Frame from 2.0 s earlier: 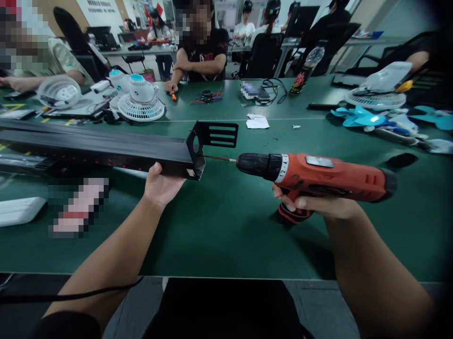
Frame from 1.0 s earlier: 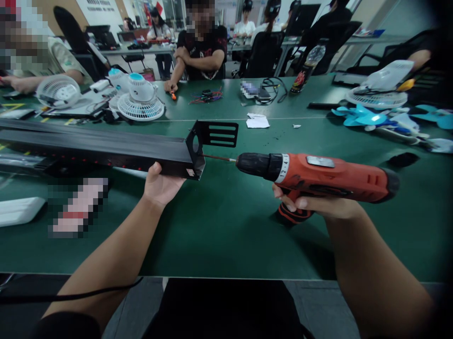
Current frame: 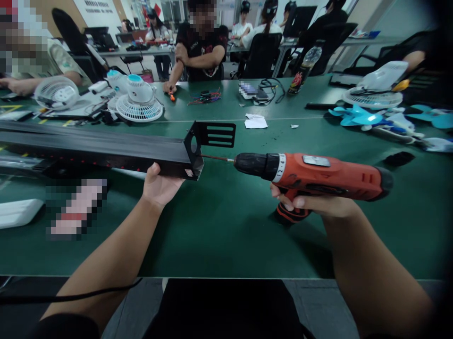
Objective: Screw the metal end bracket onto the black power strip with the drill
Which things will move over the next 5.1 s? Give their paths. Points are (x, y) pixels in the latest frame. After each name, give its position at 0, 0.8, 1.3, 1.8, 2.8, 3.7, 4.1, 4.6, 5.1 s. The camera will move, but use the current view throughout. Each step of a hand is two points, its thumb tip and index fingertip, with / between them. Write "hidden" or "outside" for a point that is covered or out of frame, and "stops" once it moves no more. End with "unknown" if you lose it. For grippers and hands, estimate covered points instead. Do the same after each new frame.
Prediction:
right hand: (292, 204)/(276, 190) (292, 203)/(277, 191) (291, 203)/(276, 190) (297, 209)/(267, 185) (295, 209)/(276, 194) (293, 207)/(277, 195) (299, 208)/(276, 188) (295, 208)/(276, 194) (292, 206)/(277, 193)

